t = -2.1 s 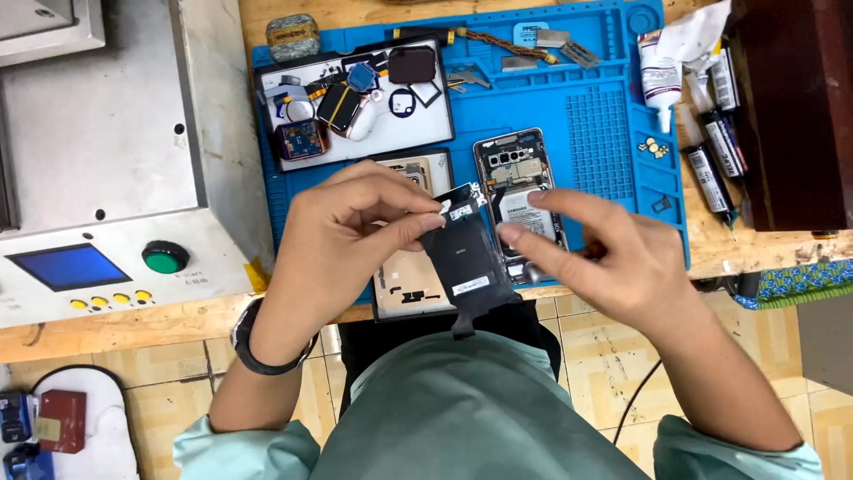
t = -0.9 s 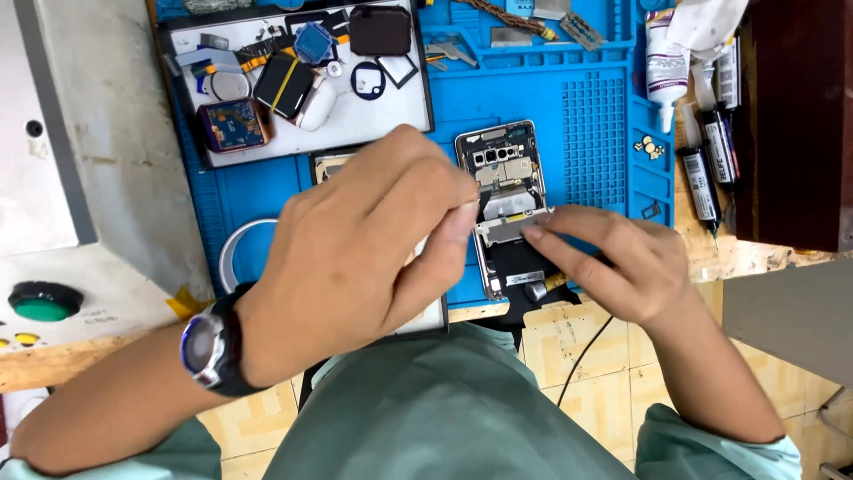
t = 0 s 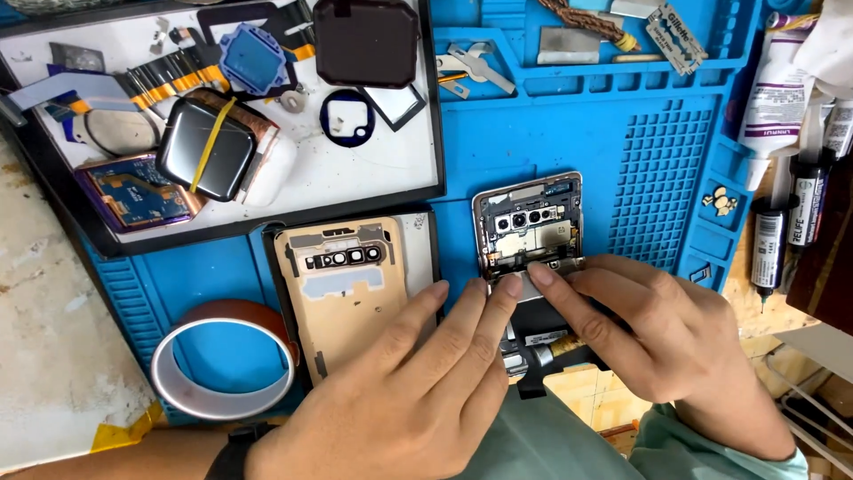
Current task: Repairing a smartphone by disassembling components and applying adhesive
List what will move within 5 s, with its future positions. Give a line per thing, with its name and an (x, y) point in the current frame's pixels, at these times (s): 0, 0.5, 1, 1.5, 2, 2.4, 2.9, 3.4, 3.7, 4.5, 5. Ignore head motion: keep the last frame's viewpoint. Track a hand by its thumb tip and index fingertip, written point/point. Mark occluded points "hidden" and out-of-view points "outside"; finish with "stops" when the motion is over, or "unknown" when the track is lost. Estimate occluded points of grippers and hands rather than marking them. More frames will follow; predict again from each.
black wireless charging coil with metal bracket: (540, 320) (540, 315) (539, 315) (537, 312) (535, 312) (537, 313) (537, 314) (538, 314) (538, 314) (550, 313) (556, 342)
orange precision screwdriver with silver cap: (570, 343) (570, 343) (570, 343) (570, 343) (570, 343) (570, 343) (570, 343) (570, 343) (570, 343) (570, 343) (618, 295)
left hand: (510, 385)/(484, 356) (509, 380)/(484, 350) (509, 376)/(490, 341) (512, 380)/(492, 338) (508, 375)/(489, 338) (511, 377)/(492, 335) (512, 377)/(495, 337) (513, 377)/(486, 344) (521, 377)/(496, 325) (513, 362)/(492, 354) (485, 369)/(508, 367)
right hand: (581, 300)/(546, 265) (572, 279)/(540, 254) (567, 277)/(534, 250) (563, 279)/(535, 253) (563, 274)/(531, 250) (554, 283)/(535, 252) (555, 287)/(535, 251) (555, 290)/(533, 254) (564, 276)/(538, 248) (599, 316)/(565, 284) (658, 335)/(615, 307)

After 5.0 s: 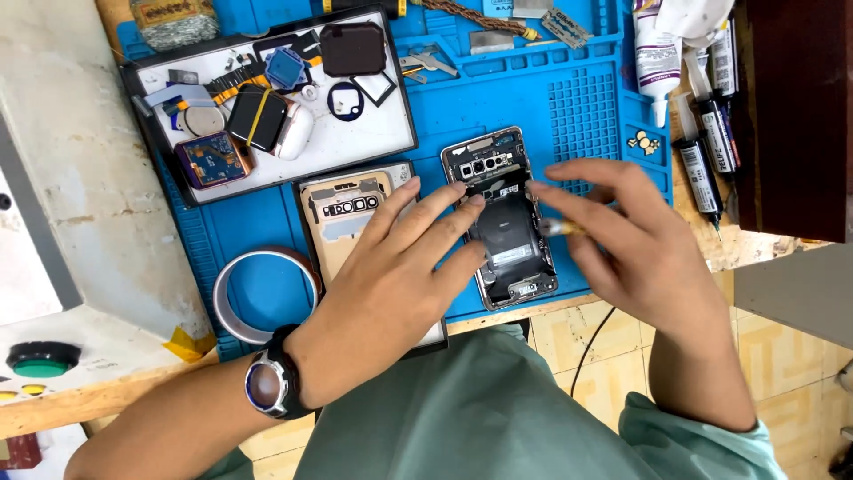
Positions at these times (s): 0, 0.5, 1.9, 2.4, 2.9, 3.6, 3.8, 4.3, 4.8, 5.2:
black wireless charging coil with metal bracket: (507, 235) (499, 232) (499, 232) (512, 212) (500, 186) (493, 176) (495, 173) (520, 192) (529, 193) (536, 193)
orange precision screwdriver with silver cap: (576, 228) (684, 205) (598, 288) (648, 203) (602, 191) (600, 205) (601, 207) (608, 198) (667, 183) (669, 182)
left hand: (455, 259)/(470, 252) (491, 298)/(495, 294) (485, 279)/(476, 276) (504, 267)/(492, 209) (493, 240)/(486, 192) (481, 218)/(481, 191) (488, 226)/(495, 178) (537, 250)/(514, 171) (551, 242)/(528, 161) (556, 235)/(534, 160)
right hand: (578, 213)/(536, 190) (625, 207)/(729, 140) (536, 284)/(551, 273) (598, 209)/(703, 117) (556, 187)/(611, 93) (549, 197)/(597, 96) (550, 205)/(595, 99) (568, 182)/(630, 97) (608, 148)/(661, 114) (620, 161)/(714, 101)

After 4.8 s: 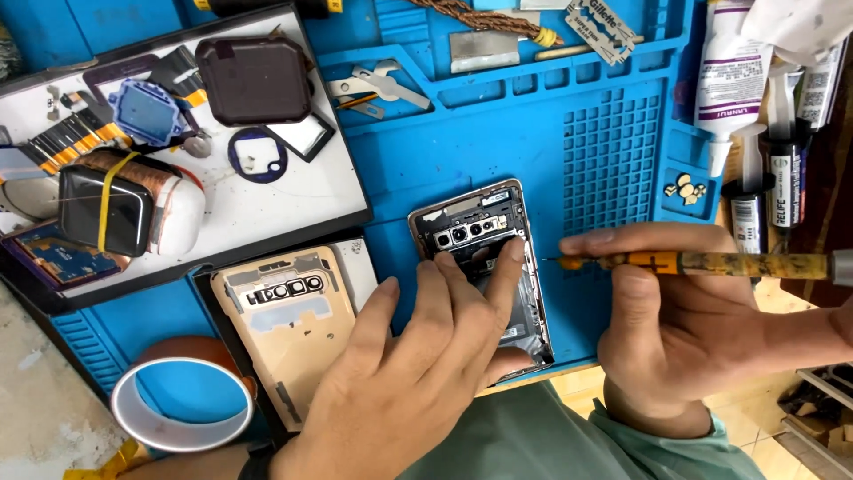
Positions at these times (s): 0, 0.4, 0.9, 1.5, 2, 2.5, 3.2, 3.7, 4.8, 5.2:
black wireless charging coil with metal bracket: (512, 301) (523, 296) (515, 297) (510, 306) (499, 334) (496, 337) (448, 464) stops
orange precision screwdriver with silver cap: (700, 263) (711, 253) (684, 280) (603, 301) (586, 319) (674, 284) outside outside (750, 432) (723, 442)
left hand: (538, 360)/(514, 250) (545, 342)/(523, 243) (538, 354)/(508, 251) (536, 353)/(506, 254) (533, 375)/(494, 270) (516, 372)/(489, 272) outside outside outside outside
right hand: (632, 256)/(725, 232) (644, 251)/(829, 254) (603, 261)/(589, 228) (596, 313)/(682, 366) (595, 325)/(711, 361) (612, 232)/outside (631, 407)/outside (630, 418)/outside (692, 462)/outside (671, 478)/outside

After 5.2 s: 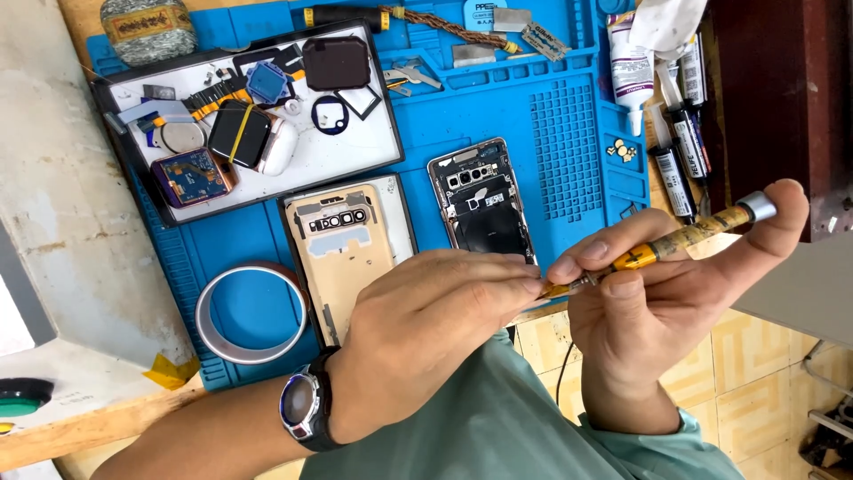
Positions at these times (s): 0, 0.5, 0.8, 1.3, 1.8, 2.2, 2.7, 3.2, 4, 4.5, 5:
orange precision screwdriver with silver cap: (660, 248) (671, 272) (665, 329) (647, 246) (576, 158) (564, 158) (567, 167) (565, 179) (567, 169) (564, 166) (604, 346)
left hand: (511, 312)/(538, 291) (518, 299)/(530, 283) (511, 289)/(517, 277) (490, 256)/(483, 220) (480, 245)/(478, 198) (479, 246)/(477, 195) (422, 239)/(450, 205) (342, 270)/(329, 263) (349, 314)/(346, 332) (410, 368)/(390, 391) (482, 416)/(457, 439)
right hand: (630, 267)/(780, 194) (617, 273)/(791, 266) (585, 308)/(580, 286) (565, 235)/(611, 232) (538, 162)/(616, 144) (526, 175)/(607, 146) (551, 171)/(605, 170) (558, 195)/(625, 158) (533, 182)/(609, 142) (528, 177)/(606, 143) (552, 361)/(715, 307)

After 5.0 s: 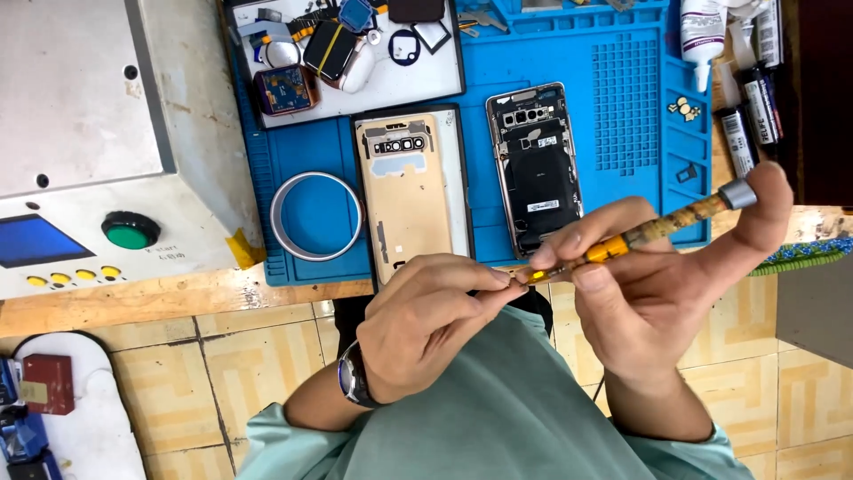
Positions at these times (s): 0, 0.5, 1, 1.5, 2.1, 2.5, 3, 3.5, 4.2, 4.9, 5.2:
orange precision screwdriver with silver cap: (637, 236) (625, 252) (592, 279) (544, 92) (528, 93) (530, 109) (513, 103) (519, 104) (511, 95) (523, 104) (605, 160)
left hand: (511, 303)/(485, 311) (503, 297)/(491, 289) (490, 272)/(486, 258) (407, 174)/(395, 173) (390, 169)/(379, 158) (393, 158)/(388, 157) (394, 155)/(385, 152) (384, 153)/(395, 145) (400, 177)/(395, 173) (396, 204)/(399, 194) (440, 244)/(400, 247)
right hand: (584, 260)/(752, 183) (559, 255)/(722, 214) (539, 275)/(554, 243) (528, 116)/(571, 60) (520, 116)/(551, 62) (507, 143)/(570, 79) (520, 134)/(540, 77) (521, 126)/(554, 79) (507, 132)/(541, 69) (506, 123)/(543, 76) (570, 176)/(721, 83)

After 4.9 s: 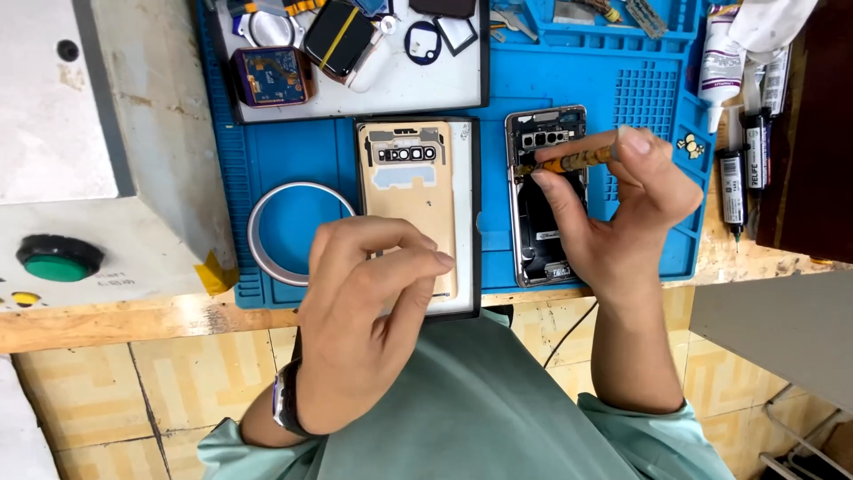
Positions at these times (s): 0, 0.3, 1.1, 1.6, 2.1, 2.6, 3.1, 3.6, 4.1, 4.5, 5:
orange precision screwdriver with silver cap: (576, 160) (656, 234) (638, 263) (639, 280) (608, 133) (594, 129) (596, 139) (588, 142) (578, 142) (583, 135) (579, 130)
left hand: (428, 264)/(441, 259) (482, 317)/(446, 330) (504, 340)/(458, 342) (500, 308)/(468, 300) (408, 231)/(395, 216) (413, 232)/(404, 214) (436, 214)/(427, 200) (446, 214)/(440, 218) (354, 251)/(312, 249) (385, 280)/(344, 279) (387, 263)/(387, 260)
right hand: (542, 168)/(619, 145) (620, 247)/(792, 177) (601, 288)/(772, 210) (575, 274)/(799, 278) (575, 145)/(670, 114) (564, 142)/(651, 106) (559, 147)/(647, 115) (558, 159)/(634, 103) (564, 145)/(619, 119) (553, 152)/(627, 107) (543, 137)/(619, 100)

